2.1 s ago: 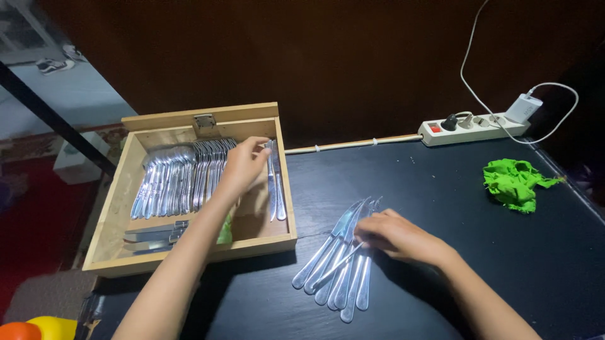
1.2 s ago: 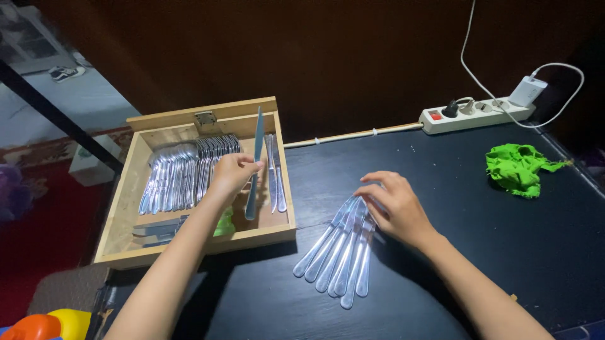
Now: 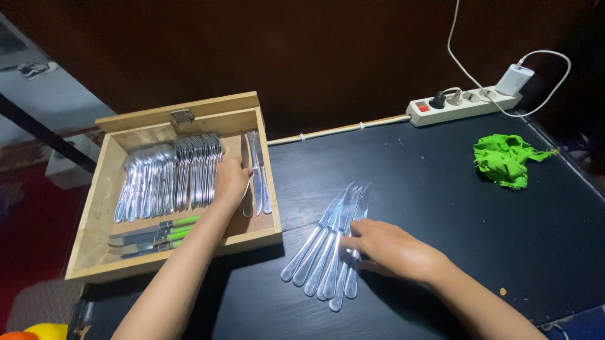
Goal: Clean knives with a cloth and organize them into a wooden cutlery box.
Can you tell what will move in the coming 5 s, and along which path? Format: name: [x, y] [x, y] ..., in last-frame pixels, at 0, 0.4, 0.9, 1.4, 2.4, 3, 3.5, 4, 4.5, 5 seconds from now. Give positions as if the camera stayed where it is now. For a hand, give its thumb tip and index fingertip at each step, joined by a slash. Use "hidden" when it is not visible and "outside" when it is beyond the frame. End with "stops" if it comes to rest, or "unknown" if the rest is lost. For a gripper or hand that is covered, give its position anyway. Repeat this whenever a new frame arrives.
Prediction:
silver table knife: [348, 253] [359, 255] [361, 263] [348, 254] [236, 162] [241, 174] [242, 175] [240, 177] [239, 185] [239, 185]
silver table knife: [356, 247] [356, 247] [356, 247] [356, 247] [356, 247] [356, 247] [356, 247] [372, 259] [380, 267] [389, 220]
left hand: [253, 171]/[244, 166] [251, 166]/[247, 167] [250, 165]/[240, 157] [239, 170]/[248, 159] [238, 146]/[236, 143] [239, 162]/[233, 161] [241, 165]/[236, 165] [242, 163]/[236, 163] [220, 188]/[221, 176] [252, 226]/[264, 208]
right hand: [361, 269]/[355, 252] [368, 260]/[348, 250] [362, 272]/[358, 265] [353, 252]/[358, 251] [338, 224]/[326, 210] [362, 213]/[360, 206] [368, 262]/[366, 253] [371, 262]/[368, 256] [373, 271]/[369, 266] [359, 238]/[349, 231]

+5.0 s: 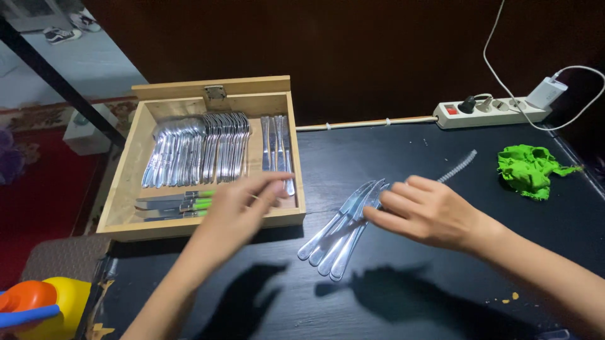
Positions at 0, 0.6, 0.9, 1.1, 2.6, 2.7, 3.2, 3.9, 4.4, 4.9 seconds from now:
silver table knife: [416, 194] [344, 197] [331, 205] [330, 204] [258, 158] [258, 160] [258, 162] hidden hidden hidden
silver table knife: hidden hidden hidden hidden [357, 236] [357, 236] [355, 240] [418, 170] [305, 152] [274, 160]
left hand: [281, 188]/[291, 175] [301, 235]/[307, 234] [301, 231]/[302, 216] [298, 235]/[298, 226] [250, 160]/[252, 164] [252, 162]/[254, 164] [257, 165]/[259, 169] [304, 162]/[313, 168] [305, 158]/[316, 157] [274, 151]/[273, 154]
right hand: [378, 216]/[369, 207] [327, 210]/[332, 191] [322, 211]/[337, 196] [331, 204]/[352, 192] [361, 258]/[355, 250] [360, 259]/[352, 252] [351, 257]/[350, 253] [424, 161]/[459, 151] [342, 198]/[356, 199] [342, 265]/[336, 257]

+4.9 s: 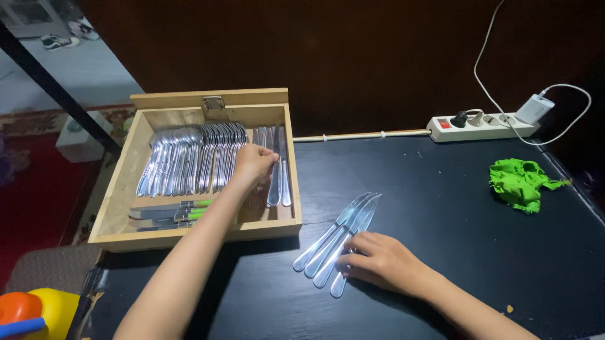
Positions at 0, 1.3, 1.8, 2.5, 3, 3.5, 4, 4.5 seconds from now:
silver table knife: [354, 249] [388, 256] [385, 169] [259, 138] [267, 171] [270, 170] [267, 173] hidden
silver table knife: hidden [349, 248] [349, 248] [349, 248] [349, 248] [346, 258] [357, 264] [330, 224]
left hand: [275, 158]/[274, 160] [283, 155]/[278, 152] [335, 190]/[342, 177] [266, 150]/[265, 137] [272, 168]/[267, 165] [272, 168]/[267, 167] [263, 152]/[264, 151] [296, 222]/[302, 237]
right hand: [344, 272]/[338, 264] [352, 281]/[351, 277] [389, 151]/[368, 142] [289, 197]/[280, 204] [352, 245]/[350, 242] [341, 265]/[340, 260] [346, 267]/[344, 265] [315, 234]/[317, 231]

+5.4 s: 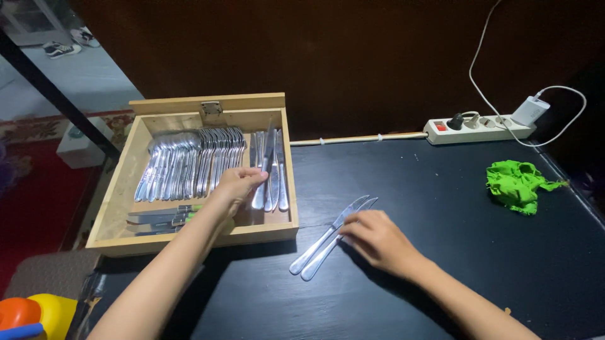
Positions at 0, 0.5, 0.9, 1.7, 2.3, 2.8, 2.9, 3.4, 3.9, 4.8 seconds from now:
silver table knife: [337, 240] [337, 240] [341, 246] [356, 258] [321, 178] [257, 151] [253, 154] [257, 175] [253, 172] [250, 175]
silver table knife: [327, 234] [327, 234] [327, 234] [327, 234] [327, 234] [327, 234] [327, 234] [327, 234] [327, 234] [341, 248]
left hand: [265, 174]/[262, 173] [264, 181]/[259, 182] [265, 182]/[259, 182] [244, 171]/[249, 163] [306, 199]/[310, 195] [257, 160]/[254, 153] [251, 159]/[247, 155] [254, 174]/[251, 173] [257, 173]/[254, 171] [254, 175]/[251, 178]
right hand: [350, 238]/[343, 231] [331, 260]/[325, 250] [331, 258]/[333, 252] [340, 265]/[341, 262] [326, 154]/[313, 144] [317, 178]/[309, 168] [332, 217]/[325, 211] [340, 242]/[336, 234] [336, 240]/[334, 233] [339, 250]/[347, 245]

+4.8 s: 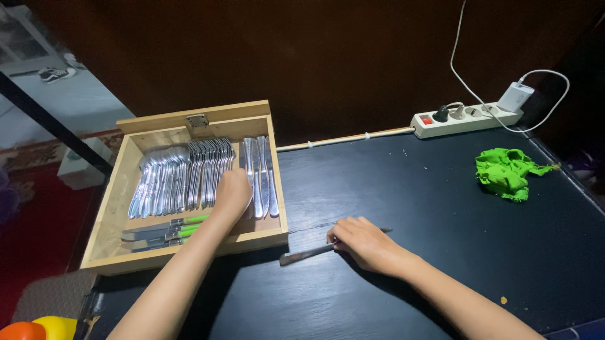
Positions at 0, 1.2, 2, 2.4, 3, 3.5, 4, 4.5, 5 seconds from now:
wooden cutlery box: [189, 187] [189, 187] [189, 187] [189, 187] [189, 187] [189, 187] [189, 187] [209, 191] [208, 192]
silver table knife: [335, 246] [288, 202] [224, 155] [238, 174] [240, 178] [241, 180] hidden hidden hidden
left hand: [246, 181]/[244, 184] [275, 230]/[274, 220] [232, 163]/[229, 160] [243, 179]/[234, 175] [240, 179]/[236, 180] [234, 163]/[232, 157] [86, 223]/[98, 226] [127, 242]/[126, 241] [127, 240]/[124, 232]
right hand: [333, 248]/[341, 242] [284, 206]/[284, 189] [283, 175]/[277, 168] [332, 201]/[321, 199] [326, 208]/[319, 207] [328, 207]/[319, 201] [276, 154]/[289, 148] [278, 170]/[279, 140] [279, 169]/[283, 137]

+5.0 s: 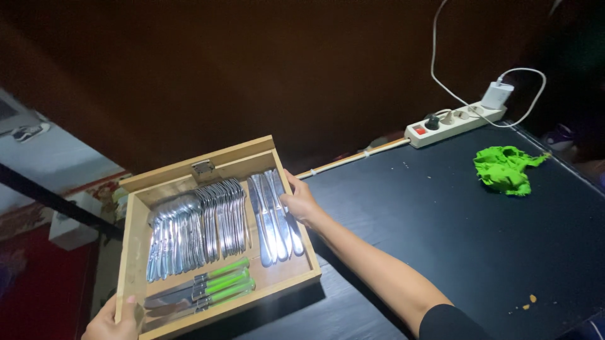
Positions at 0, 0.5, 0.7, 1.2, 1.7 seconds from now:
wooden cutlery box: [213, 241] [302, 221] [389, 210] [579, 222] outside
left hand: [128, 304]/[123, 296] [203, 271]/[197, 264] [275, 248]/[267, 239] [416, 215]/[410, 202] [455, 204]/[447, 192]
right hand: [282, 202]/[280, 168] [379, 198]/[376, 159] [471, 203]/[470, 156] outside outside

